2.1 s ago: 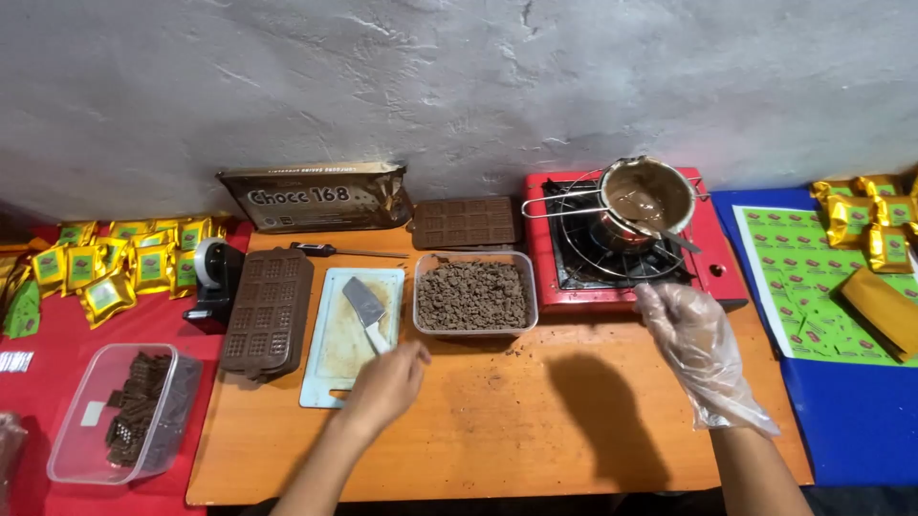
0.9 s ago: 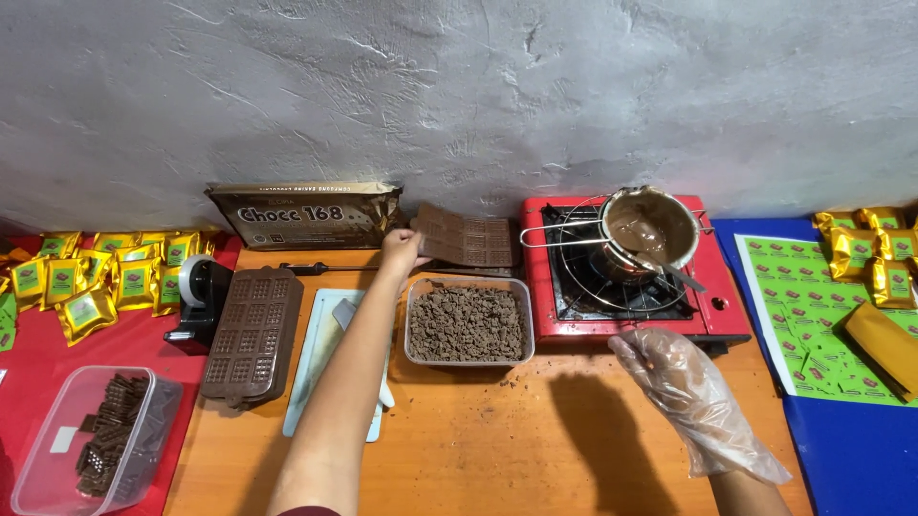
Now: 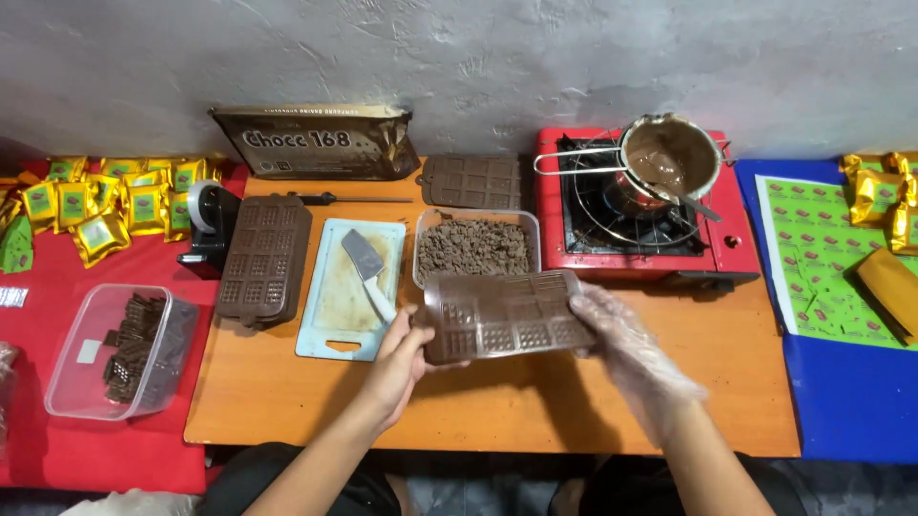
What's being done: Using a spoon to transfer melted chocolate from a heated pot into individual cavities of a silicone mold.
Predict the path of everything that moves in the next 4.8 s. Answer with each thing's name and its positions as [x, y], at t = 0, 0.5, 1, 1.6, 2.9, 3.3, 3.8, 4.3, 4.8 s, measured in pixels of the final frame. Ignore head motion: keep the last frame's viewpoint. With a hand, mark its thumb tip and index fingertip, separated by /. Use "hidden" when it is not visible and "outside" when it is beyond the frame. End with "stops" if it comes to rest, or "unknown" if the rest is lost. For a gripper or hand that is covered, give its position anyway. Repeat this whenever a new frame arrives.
brown silicone chocolate mold: [502, 315] [493, 348] [488, 346] [490, 345] [489, 344] [493, 345] [489, 343] [493, 344] [499, 350]
left hand: [432, 330]/[435, 310] [427, 356]/[415, 333] [442, 366]/[442, 327] [444, 367]/[443, 327] [441, 367]/[440, 327] [439, 368]/[435, 323] [440, 370]/[434, 323] [442, 370]/[436, 319] [444, 366]/[443, 322]
right hand: [567, 298]/[564, 284] [546, 330]/[544, 321] [477, 376]/[485, 335] [474, 377]/[477, 335] [490, 361]/[503, 323] [451, 356]/[459, 320] [468, 360]/[486, 311] [491, 377]/[489, 333] [547, 359]/[550, 327]

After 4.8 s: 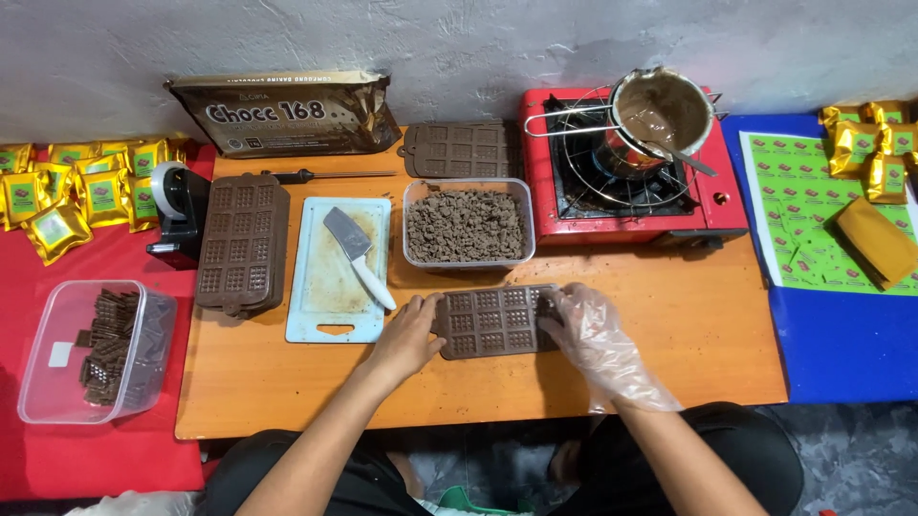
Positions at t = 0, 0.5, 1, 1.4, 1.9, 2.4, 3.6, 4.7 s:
metal spoon: [680, 156] [680, 156] [687, 145] [698, 122] [681, 132] [686, 126] [697, 129] [689, 147]
left hand: [441, 341]/[437, 297] [428, 336]/[427, 313] stops
right hand: [543, 327]/[545, 295] [578, 290]/[585, 291] [726, 114]/[710, 117] [756, 115]/[733, 115] [721, 118]/[706, 116] [712, 113]/[712, 95] [757, 119]/[736, 119] [745, 125]/[742, 188]

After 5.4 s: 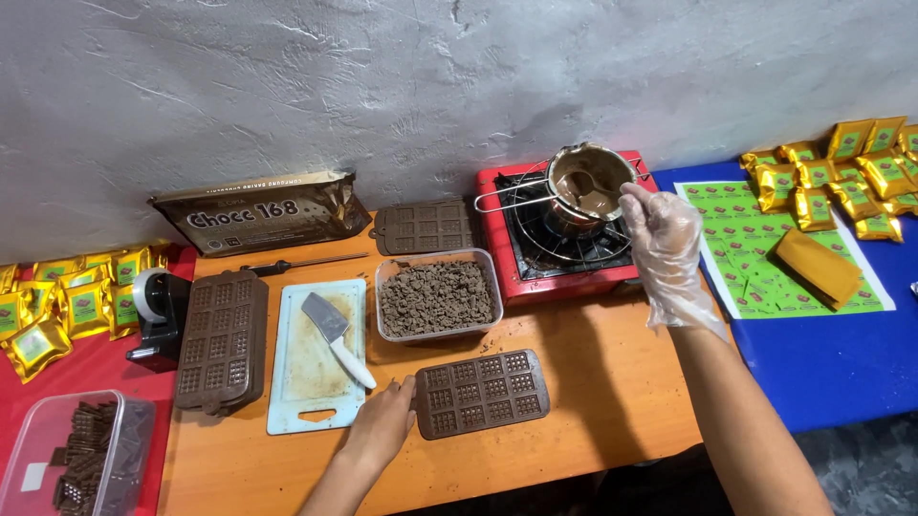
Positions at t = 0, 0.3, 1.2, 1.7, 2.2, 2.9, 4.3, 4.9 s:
metal spoon: [610, 193] [617, 184] [631, 215] [625, 213] [634, 217] [631, 216] [621, 197] [632, 202]
right hand: [628, 197]/[627, 187] [633, 199]/[627, 186] [654, 249]/[656, 232] [654, 252]/[651, 237] [665, 249]/[657, 238] [670, 249]/[660, 239] [672, 193]/[647, 196] [683, 199]/[674, 198]

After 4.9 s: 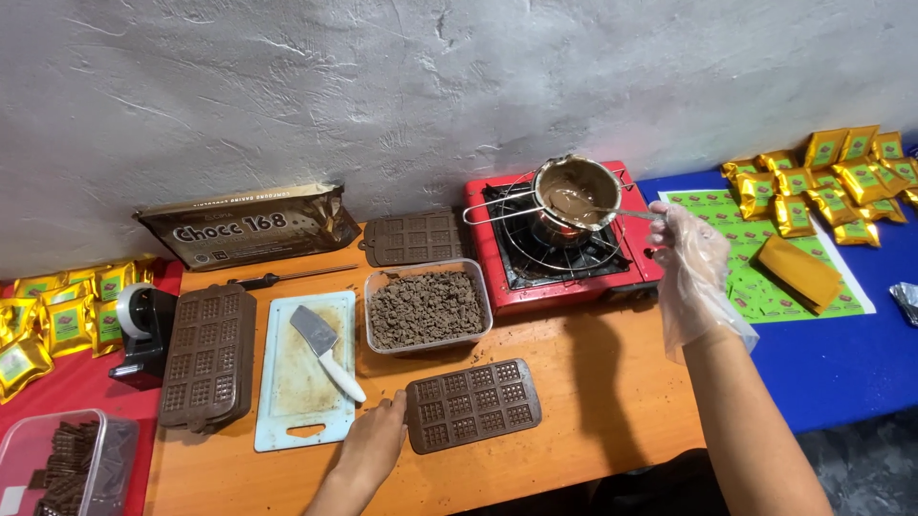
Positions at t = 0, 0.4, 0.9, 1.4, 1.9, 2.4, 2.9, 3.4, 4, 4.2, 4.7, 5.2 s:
metal spoon: [617, 212] [622, 210] [618, 221] [620, 226] [627, 220] [623, 228] [620, 228] [622, 230] [627, 220] [625, 218] [619, 219] [561, 291]
right hand: [666, 209]/[657, 208] [679, 218]/[668, 210] [676, 233]/[665, 228] [676, 238]/[663, 234] [686, 236]/[675, 232] [680, 246]/[670, 238] [679, 238]/[673, 237] [676, 241]/[672, 232] [681, 237]/[678, 230] [678, 238]/[674, 231] [675, 236]/[666, 230] [634, 296]/[625, 287]

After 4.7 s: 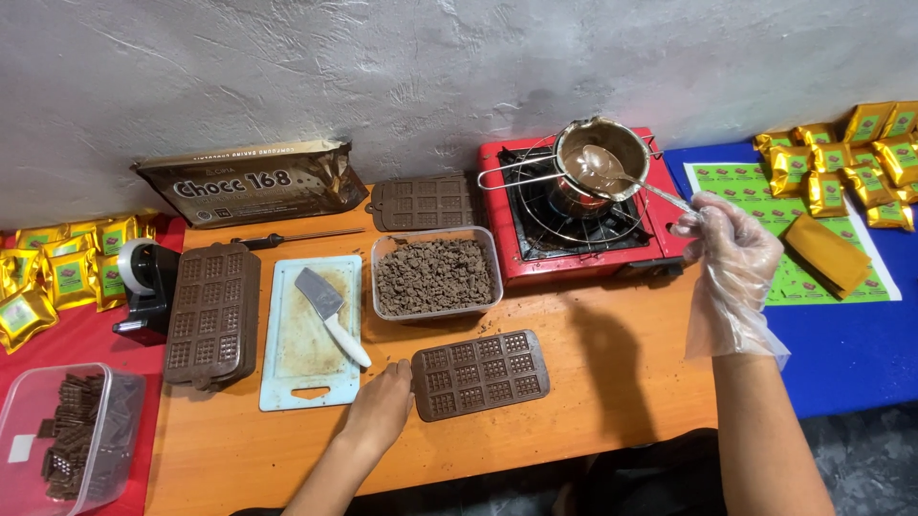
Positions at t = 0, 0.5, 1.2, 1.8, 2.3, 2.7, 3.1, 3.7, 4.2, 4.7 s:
metal spoon: [645, 186] [579, 262] [485, 368] [483, 349] [478, 351] [476, 351] [472, 348] [463, 360] [468, 364] [472, 372]
left hand: [402, 394]/[406, 383] [406, 397]/[405, 385] [382, 396]/[383, 369] [405, 392]/[399, 373] [401, 392]/[397, 383] stops
right hand: [707, 207]/[697, 201] [659, 271]/[649, 260] [533, 359]/[521, 351] [530, 342]/[519, 334] [521, 349]/[514, 337] [514, 351]/[510, 340] [499, 346]/[496, 328] [498, 354]/[483, 350] [491, 366]/[477, 359] [495, 377]/[486, 367]

